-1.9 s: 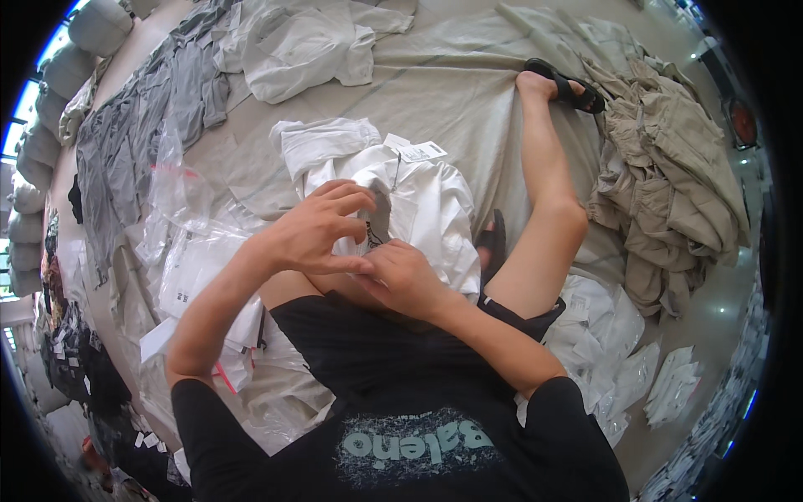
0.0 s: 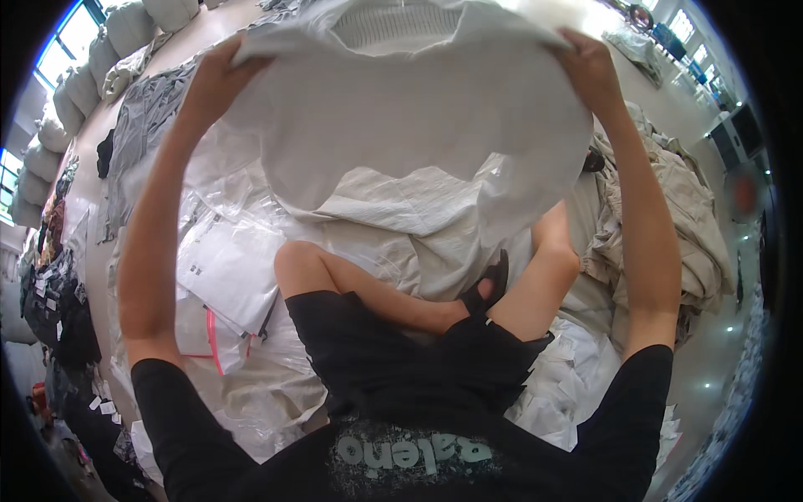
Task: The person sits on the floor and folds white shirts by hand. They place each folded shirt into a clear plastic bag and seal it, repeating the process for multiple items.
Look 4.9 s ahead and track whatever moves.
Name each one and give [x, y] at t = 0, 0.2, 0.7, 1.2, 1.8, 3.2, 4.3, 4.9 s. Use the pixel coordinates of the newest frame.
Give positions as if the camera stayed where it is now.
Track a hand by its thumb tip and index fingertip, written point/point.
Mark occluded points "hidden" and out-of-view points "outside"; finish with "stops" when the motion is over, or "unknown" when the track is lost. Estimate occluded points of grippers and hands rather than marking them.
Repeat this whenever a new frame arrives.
white collared shirt with tags: [408, 113] [395, 140] [388, 155] [388, 166] [403, 193] [422, 179] [424, 200] [423, 201]
left hand: [254, 56]/[249, 48] [239, 101]/[220, 101] [280, 49]/[270, 44] [301, 236]/[289, 206] [288, 242]/[290, 233] [460, 176]/[451, 163] [364, 154]/[360, 141] [353, 145]/[359, 136]
right hand: [543, 47]/[540, 42] [559, 79]/[553, 81] [501, 39]/[502, 40] [472, 187]/[484, 196] [536, 203]/[536, 175] [519, 181]/[491, 174] [513, 147]/[510, 145] [443, 287]/[414, 284]

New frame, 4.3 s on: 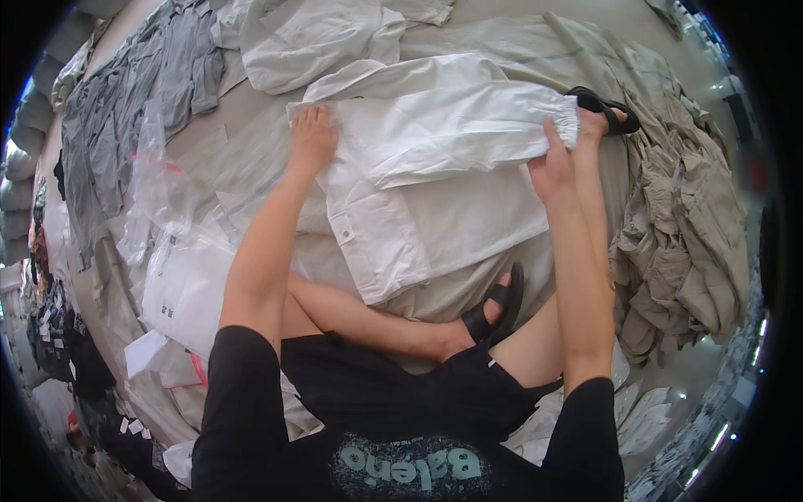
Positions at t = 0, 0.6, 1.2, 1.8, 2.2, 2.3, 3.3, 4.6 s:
white collared shirt with tags: [420, 182] [419, 183] [424, 176] [403, 185] [407, 197] [397, 206] [385, 202] [394, 228]
left hand: [336, 125]/[328, 107] [321, 109]/[328, 96] [402, 175]/[395, 148] [336, 99]/[342, 116] [350, 98]/[342, 106] [346, 100]/[339, 107] [334, 169]/[354, 154] [381, 226]/[381, 203]
right hand: [547, 122]/[540, 113] [445, 305]/[411, 305] [501, 183]/[512, 151] [401, 223]/[402, 194] [487, 192]/[492, 184] [459, 235]/[461, 231] [438, 262]/[446, 247] [484, 264]/[475, 252]

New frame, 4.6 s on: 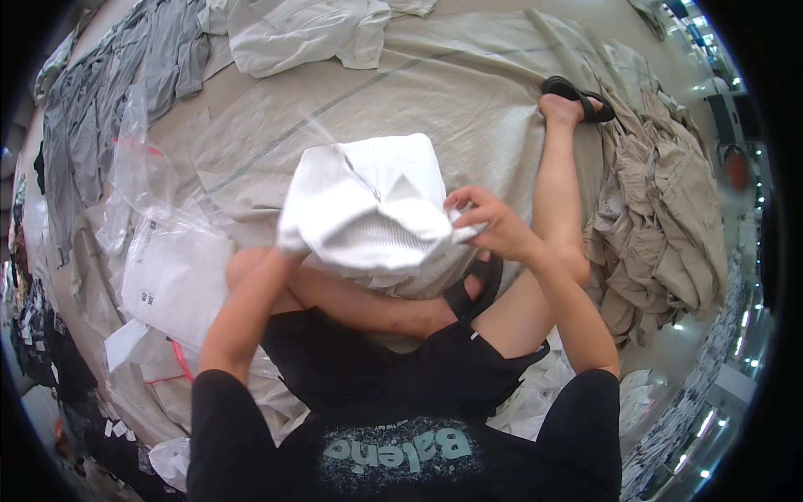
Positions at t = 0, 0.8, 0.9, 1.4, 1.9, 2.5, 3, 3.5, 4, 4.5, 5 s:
white collared shirt with tags: [370, 207] [380, 233] [377, 231] [380, 208] [384, 208] [388, 216] [390, 211] [387, 217] [388, 216] [382, 205] [387, 215]
left hand: [357, 206]/[357, 184] [336, 233]/[323, 225] [335, 218]/[326, 219] [342, 193]/[311, 181] [376, 230]/[358, 205] [367, 196]/[370, 188] [365, 182]/[376, 181] [346, 189]/[343, 179] [368, 175]/[380, 168] [344, 191]/[314, 182] [361, 218]/[341, 213]
right hand: [460, 237]/[451, 225] [415, 191]/[432, 184] [409, 181]/[429, 172] [414, 160]/[435, 136] [371, 163]/[381, 142] [410, 182]/[412, 174] [405, 197]/[394, 175] [430, 192]/[413, 174] [392, 204]/[397, 175] [425, 206]/[455, 184] [410, 220]/[414, 213]

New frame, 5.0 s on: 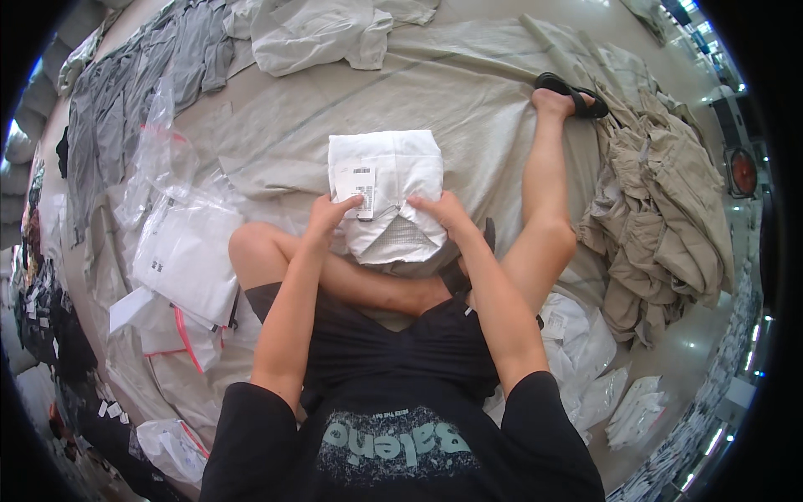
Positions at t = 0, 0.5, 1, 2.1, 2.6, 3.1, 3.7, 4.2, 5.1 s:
white collared shirt with tags: [389, 198] [386, 193] [394, 163] [504, 169] [522, 190] [329, 306] [410, 222] [411, 221] [402, 215]
clear plastic bag with black zipper: [184, 257] [184, 257] [184, 257] [172, 257] [129, 234] [144, 136] [350, 168] [402, 142] [408, 133]
left hand: [364, 199]/[347, 198] [373, 206]/[354, 197] [413, 229]/[403, 207] [197, 262]/[194, 262] [169, 205]/[177, 193] [275, 135]/[299, 114] [362, 187]/[376, 173] [366, 186]/[386, 175] [365, 203]/[368, 195]
right hand: [409, 201]/[414, 198] [395, 202]/[408, 188] [383, 198]/[393, 183] [515, 185]/[518, 132] [523, 282]/[487, 176] [403, 351]/[362, 295] [432, 258]/[419, 231] [432, 243]/[435, 208] [412, 224]/[428, 196]

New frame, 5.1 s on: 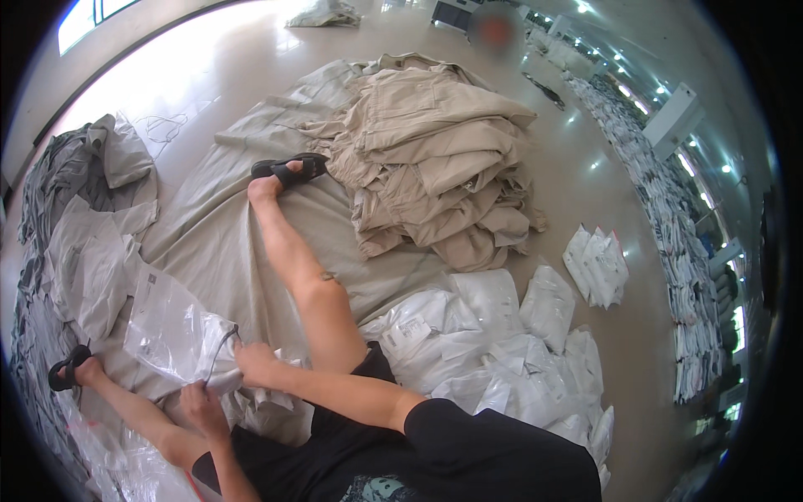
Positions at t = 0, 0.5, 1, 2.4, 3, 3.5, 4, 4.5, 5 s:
white collared shirt with tags: [238, 374] [231, 379] [225, 379] [235, 372] [235, 360] [213, 335] [229, 333] [217, 337] [216, 331]
clear plastic bag with black zipper: [176, 329] [185, 337] [173, 358] [197, 356] [204, 341] [198, 336] [217, 336] stops
left hand: [204, 389]/[200, 383] [198, 381]/[198, 376] [197, 387]/[196, 380] [230, 414]/[222, 408] [259, 420]/[251, 422] [238, 387]/[228, 382] [247, 395]/[241, 395] stops
right hand: [249, 374]/[242, 345] [227, 380]/[231, 363] [225, 376]/[224, 368] [238, 374]/[238, 362] [223, 363]/[230, 347] [208, 347]/[215, 311] [253, 325]/[241, 304] [225, 350]/[223, 328] [208, 340]/[221, 326]

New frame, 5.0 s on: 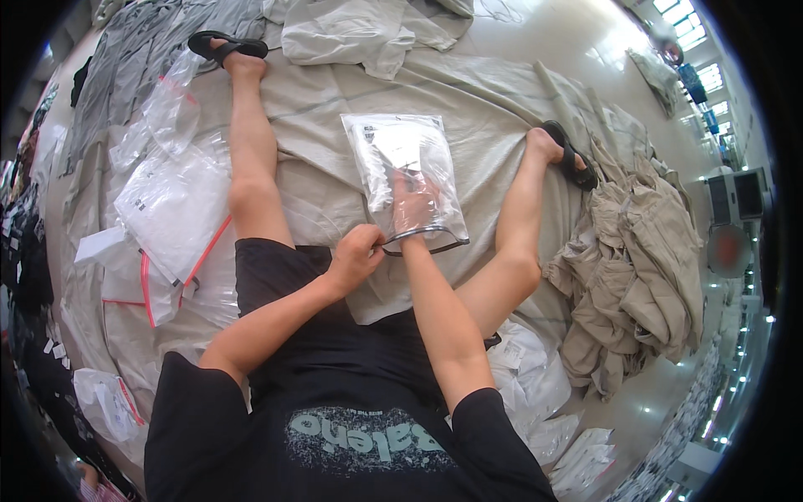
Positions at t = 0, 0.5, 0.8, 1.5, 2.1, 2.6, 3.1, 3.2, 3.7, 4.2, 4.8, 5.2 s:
white collared shirt with tags: [405, 173] [407, 169] [400, 174] [397, 187] [395, 190] [395, 188] [400, 186] [401, 187] [401, 198] [379, 187] [653, 413] [538, 471]
clear plastic bag with black zipper: [405, 176] [407, 172] [401, 178] [397, 189] [395, 190] [395, 188] [400, 184] [401, 184] [401, 196] [382, 185] [653, 416] [538, 471]
left hand: [378, 247]/[378, 241] [382, 235]/[381, 227] [372, 245]/[372, 240] [353, 259]/[356, 252] [437, 269]/[435, 260] [440, 252]/[435, 250] [374, 249]/[370, 248] [364, 254]/[359, 251] [374, 177]/[361, 183] [362, 148]/[345, 114] [367, 175]/[366, 177] [333, 144]/[334, 146]
right hand: [395, 172]/[411, 175] [413, 172]/[424, 163] [378, 217]/[373, 195] [394, 257]/[417, 219] [442, 255]/[443, 268] [447, 242]/[454, 254] [463, 237]/[469, 247] [458, 244]/[463, 252] [365, 205]/[386, 169] [435, 196]/[417, 193] [631, 448]/[635, 433] [539, 298]/[541, 282]

